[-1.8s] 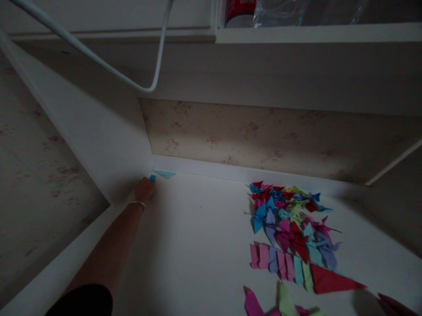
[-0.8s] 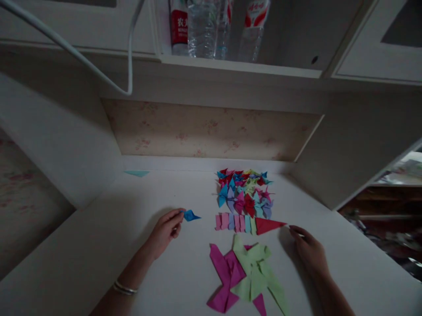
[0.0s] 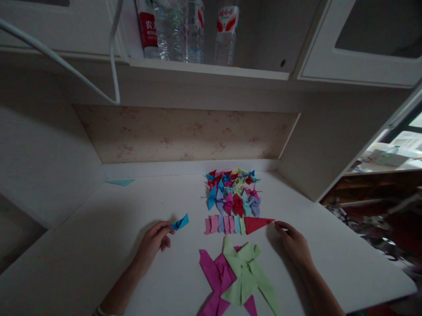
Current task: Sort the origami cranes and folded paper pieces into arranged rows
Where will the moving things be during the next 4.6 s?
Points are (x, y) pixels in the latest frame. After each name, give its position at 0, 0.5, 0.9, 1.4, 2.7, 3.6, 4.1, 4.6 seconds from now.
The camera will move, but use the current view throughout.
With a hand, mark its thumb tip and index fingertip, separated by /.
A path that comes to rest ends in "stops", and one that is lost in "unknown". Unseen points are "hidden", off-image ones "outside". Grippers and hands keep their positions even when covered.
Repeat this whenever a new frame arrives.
small blue origami crane: (180, 223) (182, 226) (192, 220) (241, 175) hidden hidden hidden hidden
left hand: (171, 227)/(171, 226) (174, 228)/(175, 227) (186, 220)/(186, 219) (233, 172)/(235, 174) (231, 185)/(232, 190) (159, 225)/(148, 240) (163, 232)/(158, 245) unknown
right hand: (277, 226)/(275, 225) (277, 226)/(274, 224) (276, 226)/(273, 225) (275, 223)/(269, 221) (276, 223)/(269, 220) (207, 206)/(206, 210) (117, 196)/(120, 193) (126, 192)/(124, 191)

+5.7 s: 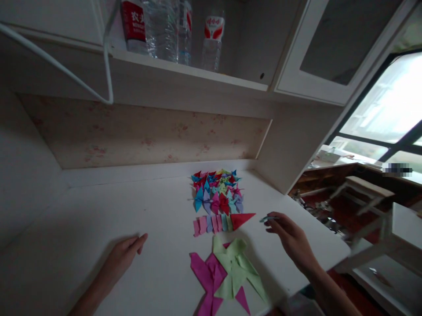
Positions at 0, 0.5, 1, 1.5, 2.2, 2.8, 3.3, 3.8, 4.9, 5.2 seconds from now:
light blue folded paper triangle: (266, 219) (254, 218) (245, 219) stops
left hand: (147, 235)/(136, 252) (150, 234)/(138, 250) (149, 233)/(138, 250) (149, 234)/(139, 251) (151, 235)/(140, 251) (152, 239)/(142, 259) (154, 239)/(143, 259) (154, 232)/(145, 251) (156, 237)/(147, 260) (156, 237)/(147, 260)
right hand: (269, 221)/(266, 217) (258, 217)/(254, 213) (245, 215)/(241, 215) (242, 214)/(237, 212) (196, 261)/(201, 277) (168, 293)/(179, 304) (177, 262)/(186, 282) unknown

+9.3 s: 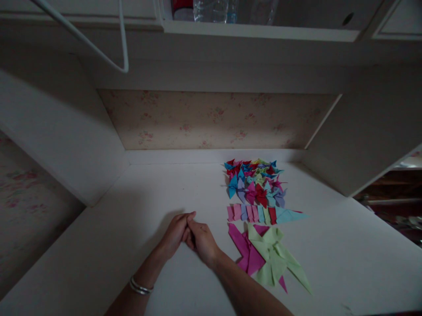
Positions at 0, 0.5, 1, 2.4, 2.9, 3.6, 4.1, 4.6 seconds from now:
light blue folded paper triangle: (287, 215) (287, 215) (287, 215) (287, 215) (287, 215) (287, 215) (284, 216) (273, 231)
large green and magenta origami pieces: (264, 255) (264, 255) (264, 255) (214, 254) (175, 211) (144, 177) stops
bunch of colorful folded paper triangles: (252, 213) (252, 213) (252, 213) (252, 213) (252, 213) (252, 213) (255, 214) (254, 227)
left hand: (196, 213)/(189, 228) (196, 212)/(189, 230) (198, 215)/(191, 229) (220, 294)/(225, 270) unknown
right hand: (193, 215)/(185, 240) (192, 215)/(184, 240) (196, 221)/(186, 247) (309, 258)/(298, 271) (297, 258)/(291, 275) (291, 251)/(284, 267) (292, 218)/(287, 208) (279, 235)/(270, 215)

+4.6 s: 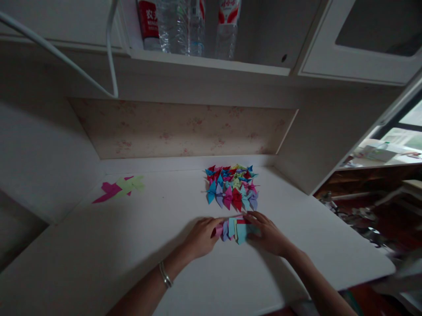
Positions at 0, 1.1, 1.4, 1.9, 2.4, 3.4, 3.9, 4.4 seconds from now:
light blue folded paper triangle: (245, 232) (215, 257) (202, 236) (174, 224) (171, 218) (177, 214) stops
bunch of colorful folded paper triangles: (229, 230) (200, 258) (189, 228) (168, 215) (158, 214) stops
left hand: (218, 234)/(227, 220) (175, 236)/(178, 227) (162, 230)/(165, 225) (165, 226)/(172, 219) (159, 221)/(162, 216) (156, 221)/(160, 214) (156, 222)/(160, 217) (155, 221)/(158, 218)
right hand: (250, 235)/(243, 217) (224, 255)/(220, 254) (206, 246)/(208, 242) (170, 221)/(167, 224) (167, 219)/(165, 216) (171, 217)/(169, 216) (173, 217)/(173, 216) unknown

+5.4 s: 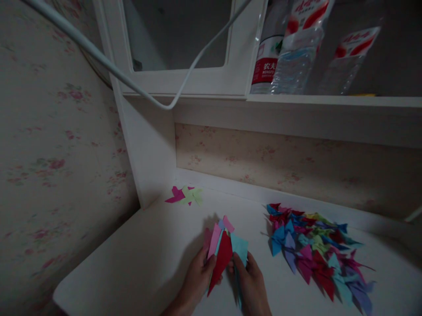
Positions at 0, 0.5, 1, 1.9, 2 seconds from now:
light blue folded paper triangle: (239, 253) (235, 251) (234, 256) (234, 252) (226, 246)
bunch of colorful folded paper triangles: (219, 243) (216, 244) (215, 244) (194, 207) (192, 204)
right hand: (235, 253)/(231, 253) (234, 254)/(235, 244) (229, 257)/(225, 258) (230, 251)/(228, 257) (221, 244)/(221, 251)

